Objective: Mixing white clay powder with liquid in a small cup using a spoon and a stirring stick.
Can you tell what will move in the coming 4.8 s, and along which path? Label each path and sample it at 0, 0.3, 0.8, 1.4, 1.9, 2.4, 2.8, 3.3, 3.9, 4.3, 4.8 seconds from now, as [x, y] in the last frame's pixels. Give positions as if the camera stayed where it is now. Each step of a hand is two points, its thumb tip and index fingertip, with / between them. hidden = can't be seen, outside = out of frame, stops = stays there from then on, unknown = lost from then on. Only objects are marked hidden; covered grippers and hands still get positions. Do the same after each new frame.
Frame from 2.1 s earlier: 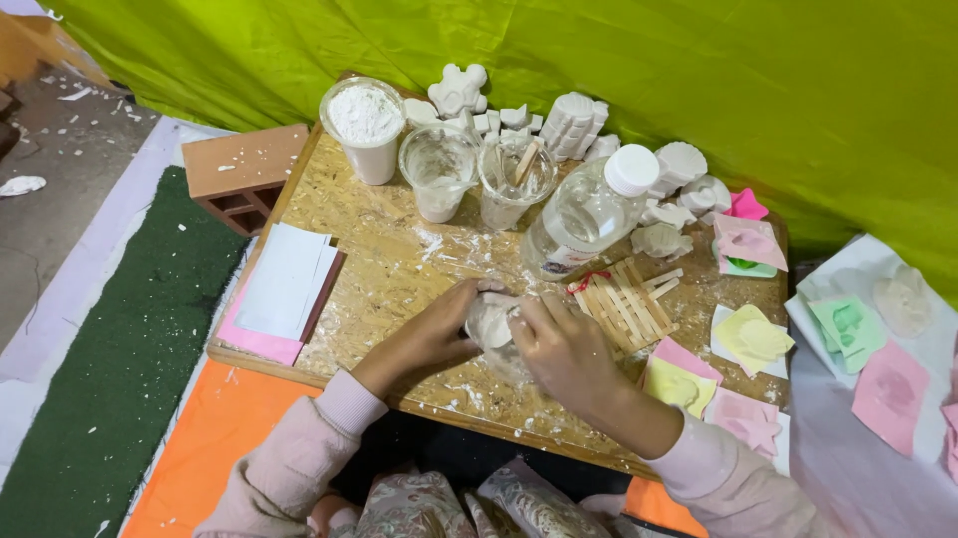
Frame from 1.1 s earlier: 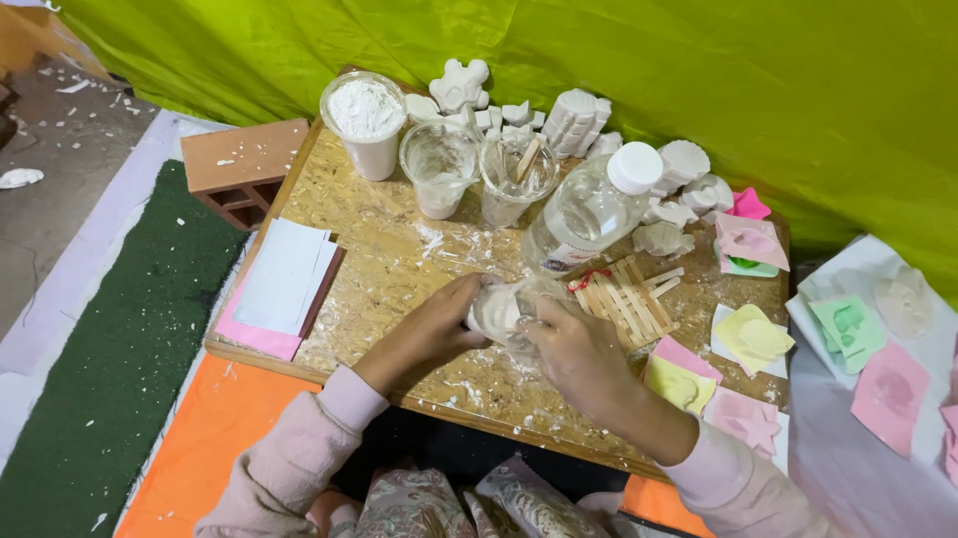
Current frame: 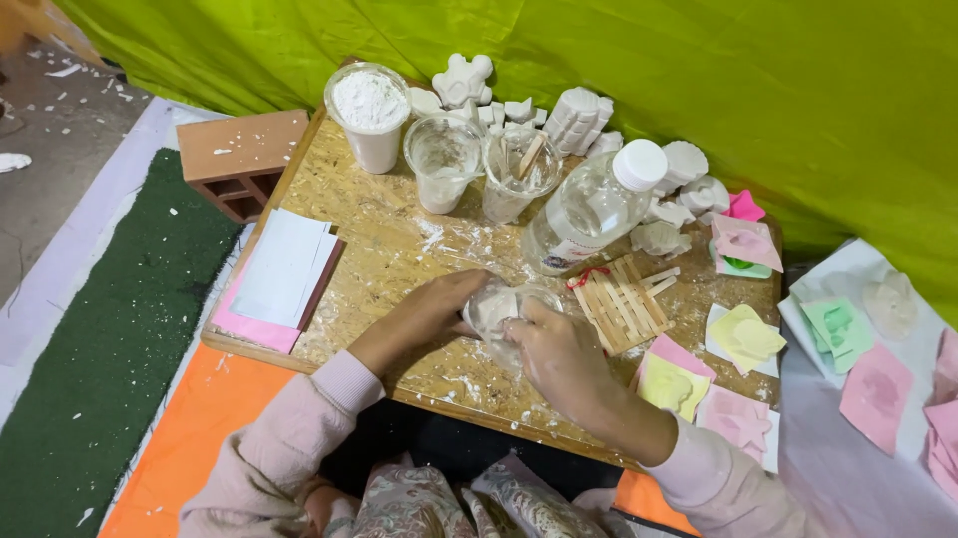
right hand: [519, 328]/[514, 341] [528, 318]/[529, 326] [529, 319]/[531, 331] [533, 314]/[538, 331] [528, 323]/[528, 330] [535, 314]/[535, 321] [528, 320]/[527, 319] [544, 332]/[542, 334] [533, 321]/[539, 329] [544, 322]/[543, 329] [540, 321]/[536, 325]

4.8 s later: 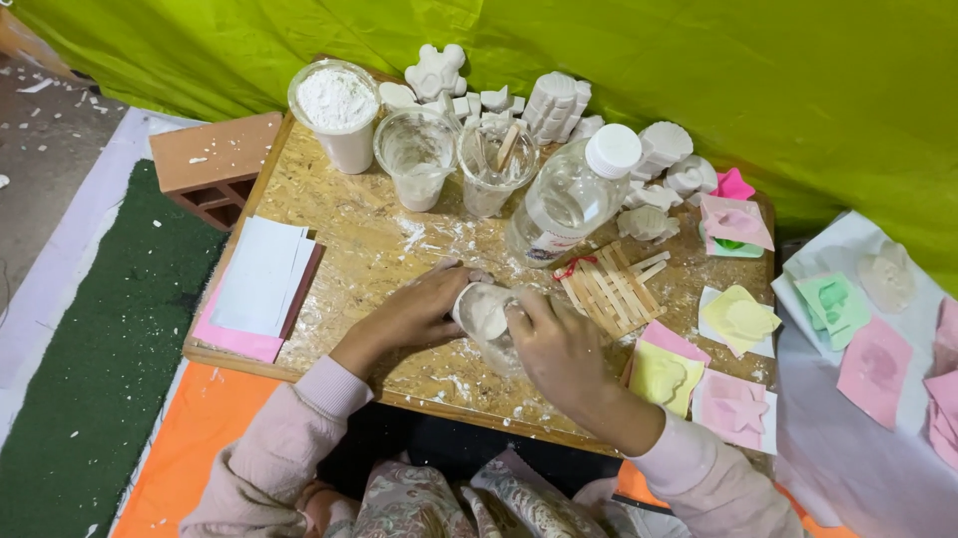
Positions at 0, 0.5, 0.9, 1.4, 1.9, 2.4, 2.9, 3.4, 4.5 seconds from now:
right hand: [523, 313]/[519, 317] [518, 313]/[513, 317] [529, 320]/[521, 324] [533, 326]/[533, 335] [528, 314]/[530, 324] [521, 316]/[513, 321] [516, 314]/[509, 321] [519, 313]/[521, 328] [526, 325]/[519, 333]

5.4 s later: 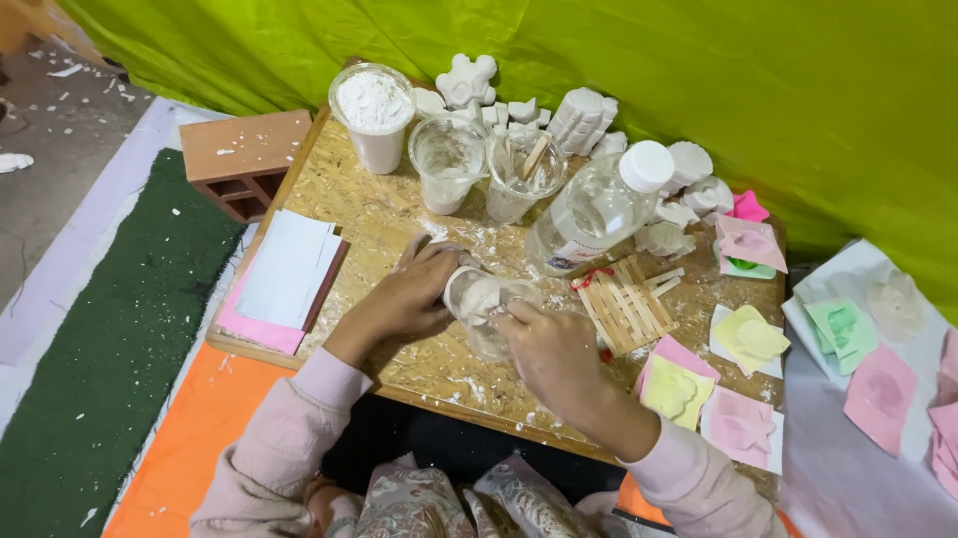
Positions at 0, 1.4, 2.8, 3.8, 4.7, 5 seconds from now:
small clear plastic mixing cup: [485, 309] [447, 252] [435, 241] [442, 254] [507, 306] [523, 313]
wooden stirring stick: [493, 312] [437, 253] [437, 253] [437, 253] [513, 302] [544, 313]
small spoon: [509, 158] [414, 98] [471, 171] [490, 146] [508, 157] [508, 157]
left hand: [461, 321]/[464, 273] [416, 287]/[424, 232] [421, 288]/[415, 228] [429, 294]/[426, 234] [499, 331]/[506, 274] [515, 337]/[524, 282]
right hand: [510, 320]/[508, 331] [437, 127]/[441, 132] [495, 121]/[504, 145] [490, 121]/[485, 140] [546, 308]/[549, 313] [575, 336]/[570, 338]

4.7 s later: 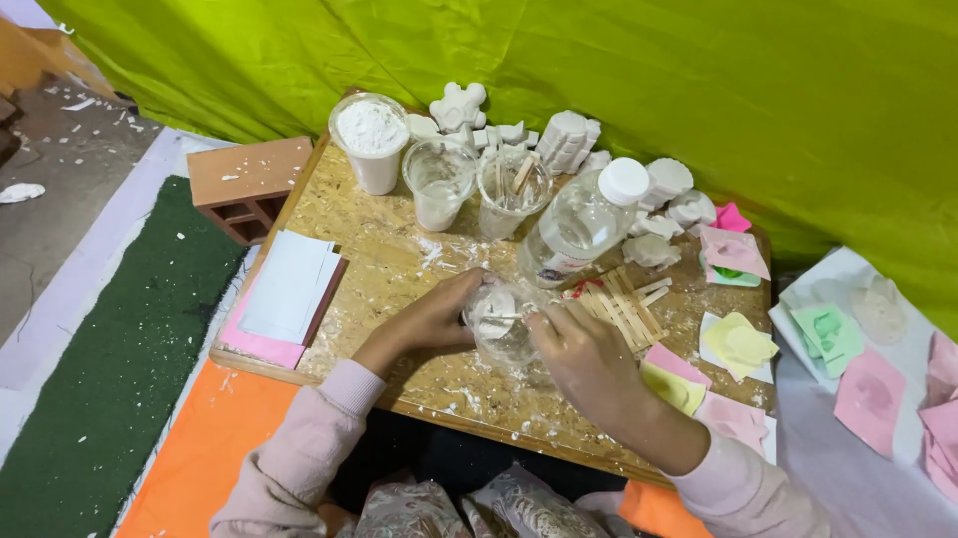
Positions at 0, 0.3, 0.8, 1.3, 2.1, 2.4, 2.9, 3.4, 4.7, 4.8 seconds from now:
small clear plastic mixing cup: [501, 321] [518, 328] stops
wooden stirring stick: [506, 317] [536, 327] [538, 326] [526, 340] [532, 326] [536, 339] [533, 322] stops
left hand: [494, 346]/[500, 290] [509, 351]/[518, 298] stops
right hand: [538, 322]/[541, 327] [568, 350]/[563, 352] [555, 346]/[547, 345] [537, 357]/[538, 359] [543, 341]/[543, 341] [553, 354]/[546, 355] [553, 344]/[546, 345] [554, 332]/[550, 337] [534, 332]/[528, 332] [545, 333]/[541, 332]

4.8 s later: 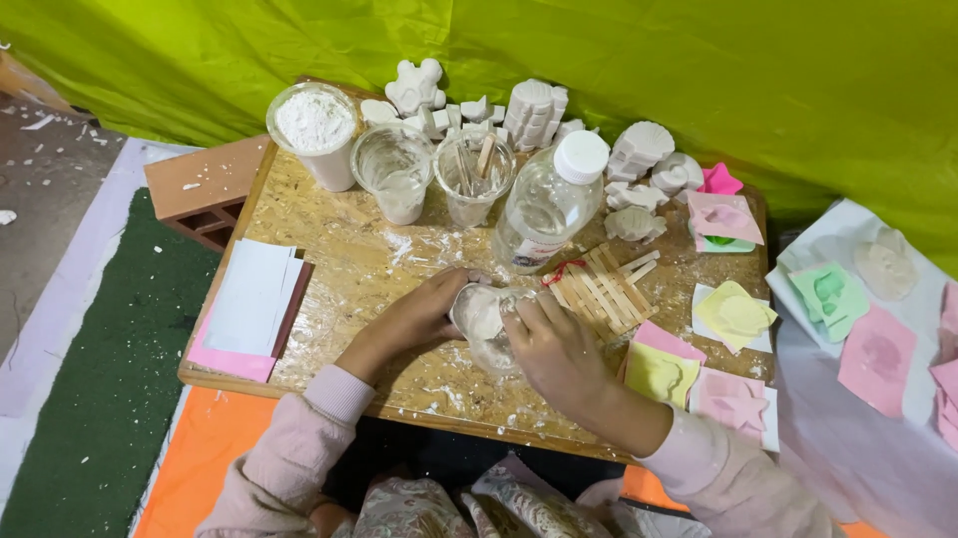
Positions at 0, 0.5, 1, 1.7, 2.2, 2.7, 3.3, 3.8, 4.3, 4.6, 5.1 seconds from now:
wooden stirring stick: [501, 308] [506, 312] [499, 329] [508, 335] [497, 318] [499, 309] [506, 310] [498, 307] [490, 314] [505, 305] [506, 306]
left hand: [484, 345]/[482, 287] [482, 345]/[481, 291] [484, 338]/[478, 286] [480, 332]/[489, 281] [484, 342]/[483, 288] [482, 339]/[481, 284] [480, 328]/[481, 280] [476, 331]/[482, 283] stops
right hand: [521, 323]/[517, 322] [524, 334]/[522, 329] [515, 343]/[515, 346] [535, 376]/[539, 370] [516, 333]/[514, 339] [529, 325]/[525, 333] [524, 319]/[527, 332] [511, 317]/[510, 327] [502, 326]/[498, 330] [527, 319]/[528, 330] [533, 327]/[530, 335]

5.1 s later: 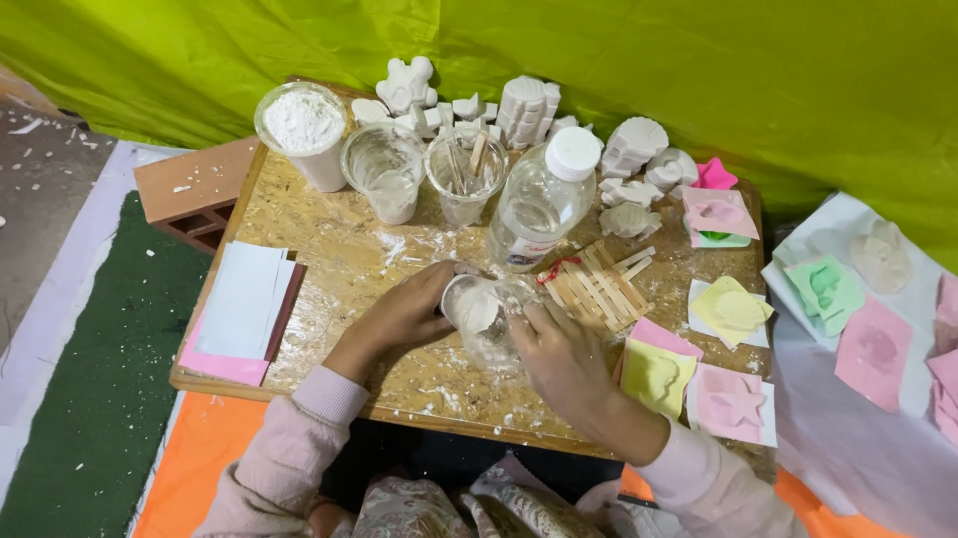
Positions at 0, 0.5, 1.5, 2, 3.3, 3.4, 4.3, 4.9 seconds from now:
wooden stirring stick: [501, 303] [492, 312] [505, 315] [496, 325] [500, 310] [496, 313] [497, 310] [488, 308]
right hand: [529, 324]/[525, 332] [514, 333]/[515, 340] [520, 325]/[519, 328] [515, 333]/[509, 338] [518, 322]/[512, 324] [519, 335]/[513, 336] [515, 327]/[509, 327] [498, 321]/[496, 325]

